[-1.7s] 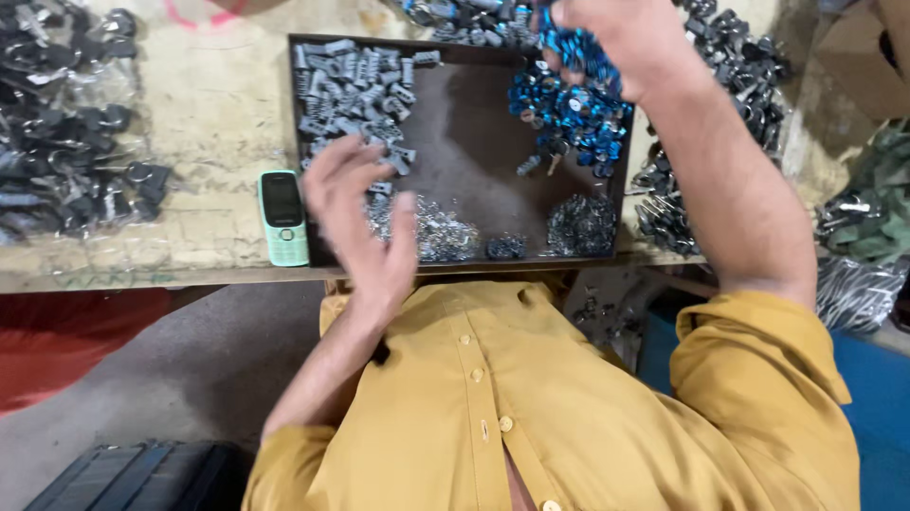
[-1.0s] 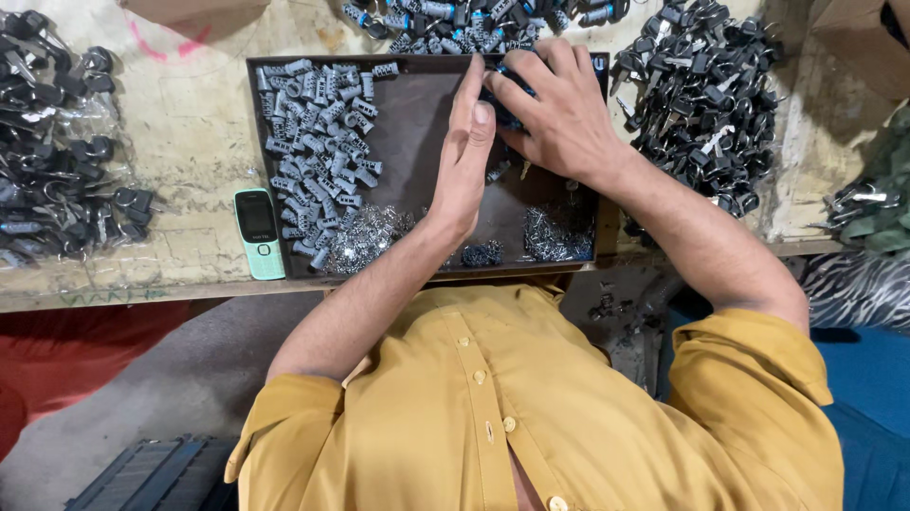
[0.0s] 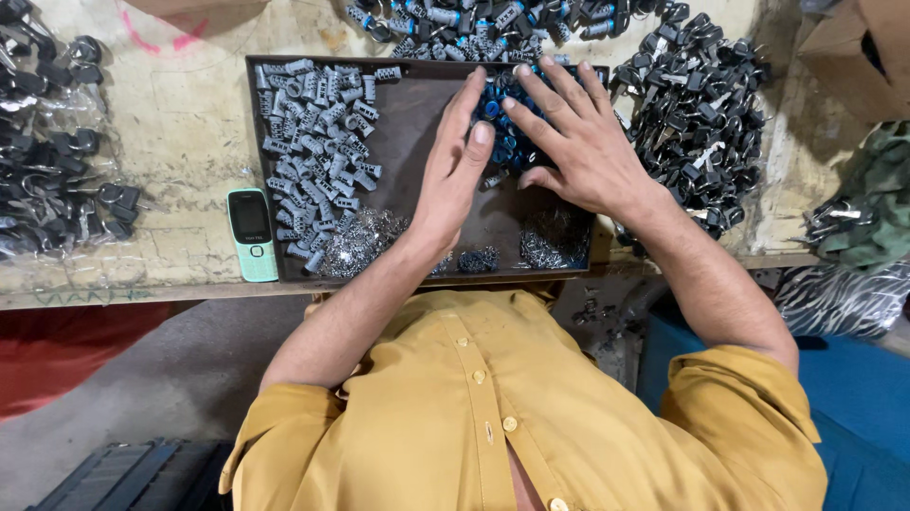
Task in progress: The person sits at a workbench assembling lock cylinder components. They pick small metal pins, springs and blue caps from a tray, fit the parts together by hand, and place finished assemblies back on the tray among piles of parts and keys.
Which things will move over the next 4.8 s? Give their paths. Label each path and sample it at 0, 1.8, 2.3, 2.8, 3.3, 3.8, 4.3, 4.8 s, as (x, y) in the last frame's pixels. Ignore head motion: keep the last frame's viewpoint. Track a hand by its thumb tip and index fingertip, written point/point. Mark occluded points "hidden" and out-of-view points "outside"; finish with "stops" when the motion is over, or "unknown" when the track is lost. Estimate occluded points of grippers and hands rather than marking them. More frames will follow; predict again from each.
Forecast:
grey lock cylinder: hidden hidden hidden hidden hidden (32, 115) (32, 115) (188, 146)
left hand: (482, 129)/(476, 74) (208, 222)/(169, 191) (204, 228)/(163, 192) (214, 245)/(190, 223) (212, 244)/(191, 227) (211, 241)/(187, 224) (161, 135)/(127, 99) (272, 185)/(243, 150)

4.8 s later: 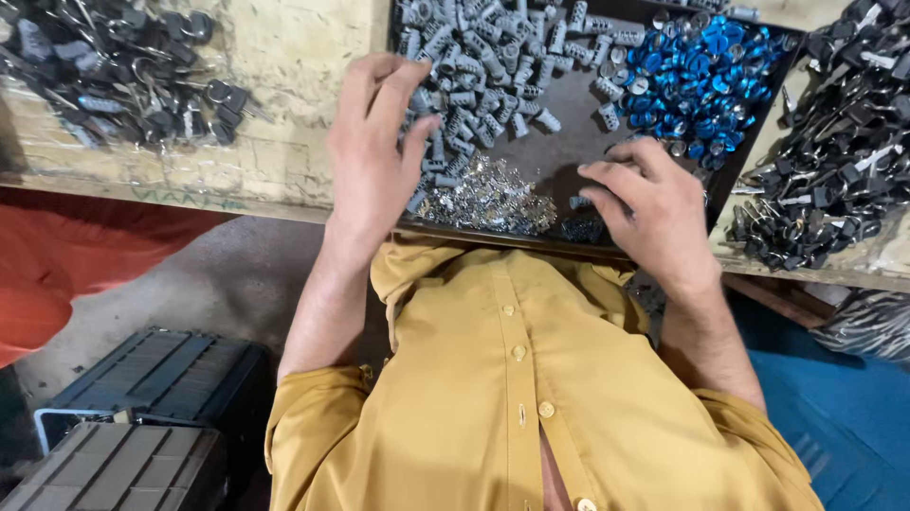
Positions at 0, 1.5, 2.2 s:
left hand: (429, 117)/(417, 74) (384, 117)/(385, 114) (324, 186)/(248, 158)
right hand: (588, 196)/(588, 175) (548, 161)/(551, 131) (446, 108)/(444, 93)

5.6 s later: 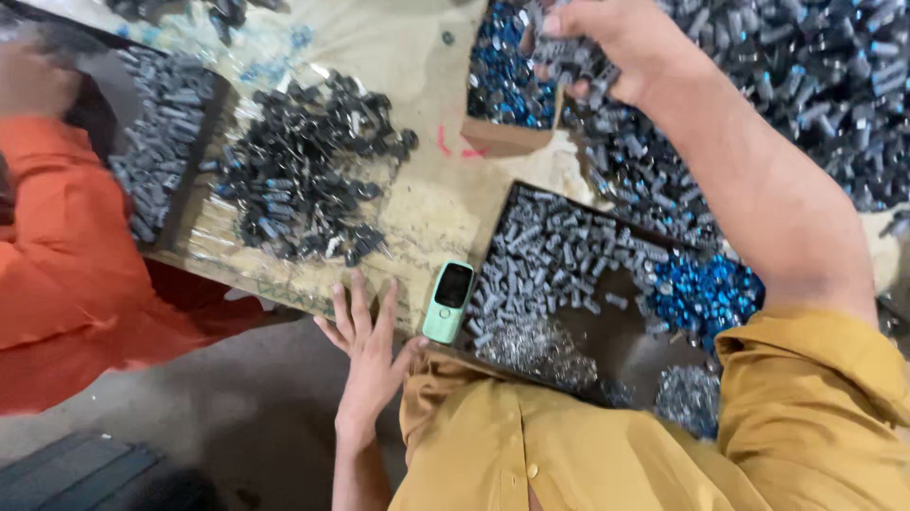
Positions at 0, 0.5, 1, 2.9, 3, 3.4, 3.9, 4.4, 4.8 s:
handful of grey lock cylinders: (572, 57) (558, 231) (550, 246) hidden hidden hidden hidden hidden hidden
handful of grey lock cylinders: hidden hidden hidden (593, 37) (593, 37) (567, 227) (561, 258) hidden hidden
left hand: (425, 336)/(392, 283) (427, 343)/(392, 292) (427, 341)/(393, 292) (425, 338)/(393, 287) (425, 339)/(393, 288) (424, 344)/(394, 294) (425, 340)/(391, 293) (424, 342)/(387, 293) (467, 377)/(456, 329)
right hand: (548, 28)/(536, 21) (541, 252)/(533, 220) (516, 297)/(511, 252) (567, 7)/(556, 1) (567, 7)/(556, 1) (551, 241)/(544, 221) (532, 300)/(523, 258) (529, 309)/(519, 251) (559, 348)/(581, 299)

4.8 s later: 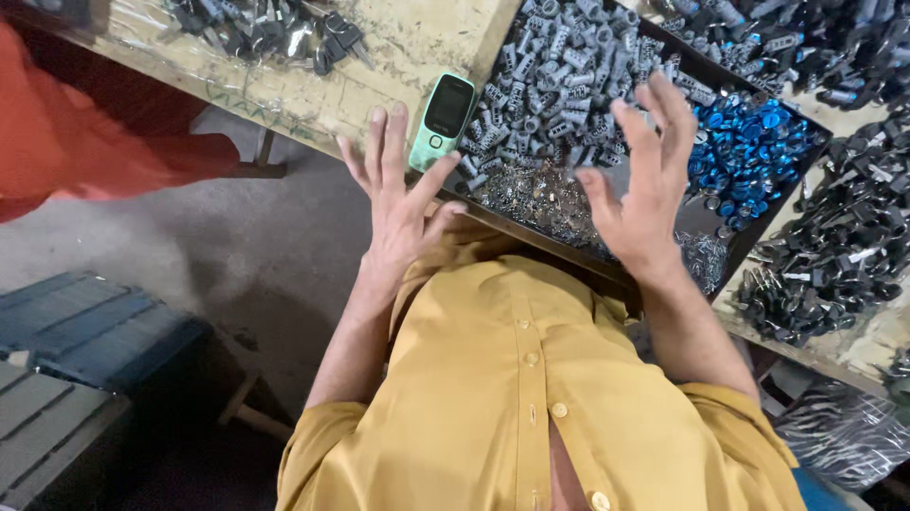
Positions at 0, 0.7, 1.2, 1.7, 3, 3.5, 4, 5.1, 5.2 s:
left hand: (464, 200)/(455, 148) (468, 188)/(441, 124) (464, 188)/(427, 122) (455, 198)/(424, 155) (582, 254)/(575, 247) (582, 253)/(577, 247) (630, 249)/(625, 249) (620, 245)/(613, 247) (622, 247)/(617, 248)
right hand: (577, 166)/(616, 103) (536, 218)/(538, 206) (535, 219)/(539, 213) (553, 217)/(557, 204) (634, 269)/(642, 247) (651, 248)/(661, 240) (644, 257)/(642, 257) (638, 253)/(637, 249) (639, 255)/(640, 250)

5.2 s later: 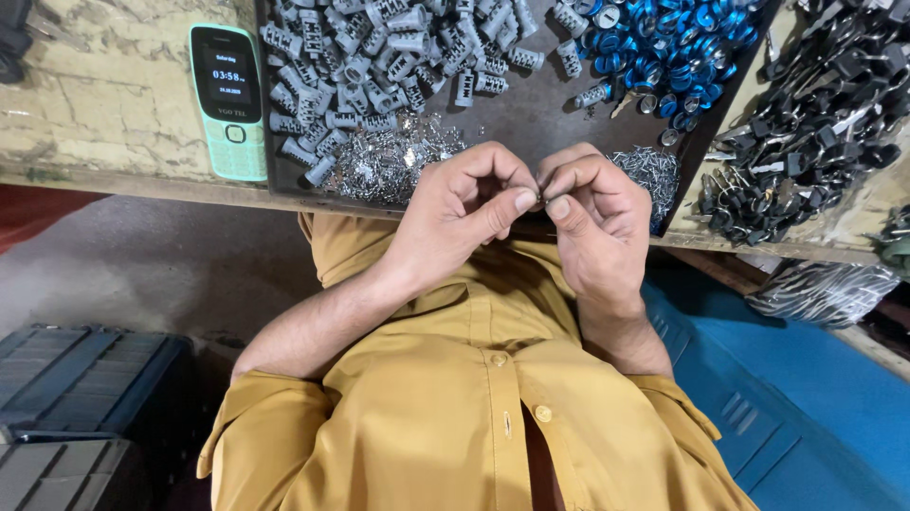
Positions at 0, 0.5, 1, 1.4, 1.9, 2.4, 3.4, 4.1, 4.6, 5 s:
small metal spring: (540, 199) (545, 204) (517, 189) (509, 198) (550, 208) (559, 204) hidden hidden hidden hidden
small metal pin: hidden hidden hidden (652, 198) (566, 215) (566, 206) hidden hidden hidden hidden
grey lock cylinder: hidden hidden hidden hidden hidden hidden (503, 75) (525, 192) (518, 201) (527, 189)
left hand: (528, 198)/(525, 196) (533, 205)/(527, 202) (512, 189)/(507, 192) (504, 195)/(500, 196) (543, 204)/(539, 210) (548, 199)/(547, 208) (475, 158)/(470, 172) (507, 189)/(491, 191) (509, 196)/(488, 197) (513, 213)/(520, 198)
right hand: (551, 204)/(554, 193) (554, 213)/(556, 197) (637, 207)/(647, 193) (663, 198)/(673, 207) (569, 214)/(578, 207) (563, 202)/(583, 205) (517, 94)/(515, 48) (523, 182)/(538, 170) (535, 189)/(539, 181) (514, 190)/(548, 190)

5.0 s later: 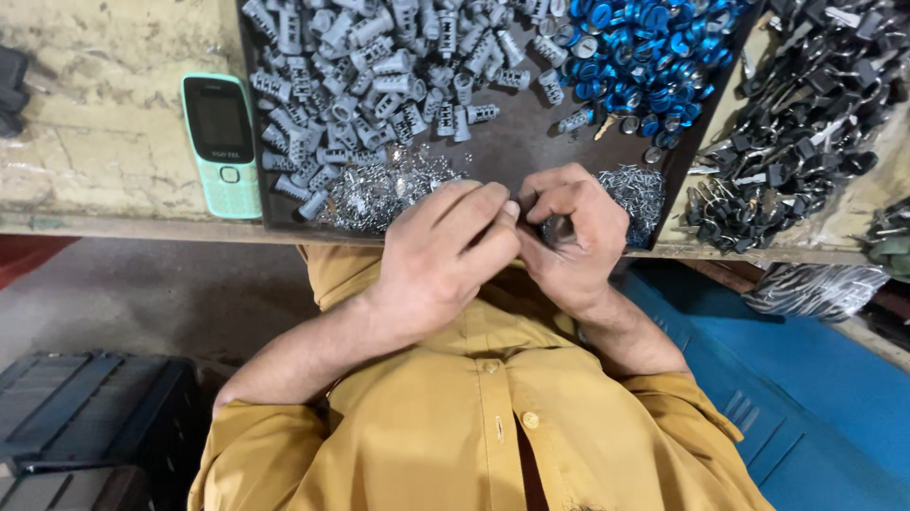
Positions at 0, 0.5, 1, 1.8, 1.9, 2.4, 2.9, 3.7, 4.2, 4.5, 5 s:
grey lock cylinder: (515, 216) (461, 203) (506, 225) (503, 260) (503, 253) (506, 222) (495, 211) (505, 229) (484, 228) (469, 219) (494, 241)
blue cap: hidden (586, 42) (515, 217) (514, 219) (514, 220) (514, 221) (502, 205) (519, 226) (493, 226) (483, 219) (505, 239)
black-headed keys on a ring: hidden hidden hidden hidden hidden hidden (848, 207) (549, 230) (523, 222) (511, 215) (560, 220)
left hand: (501, 240)/(507, 228) (458, 201)/(458, 197) (505, 230)/(496, 219) (507, 259)/(510, 207) (518, 246)/(526, 211) (510, 231)/(517, 213) (493, 210)/(506, 194) (494, 236)/(509, 213) (492, 233)/(492, 204) (491, 227)/(484, 201) (490, 232)/(507, 229)
right hand: (503, 216)/(535, 215) (600, 58)/(596, 49) (523, 222)/(518, 200) (494, 285)/(514, 227) (493, 259)/(517, 223) (747, 111)/(785, 71) outside/(869, 175) (534, 220)/(550, 231) (515, 213)/(522, 218) (509, 220)/(499, 181) (484, 253)/(513, 217)

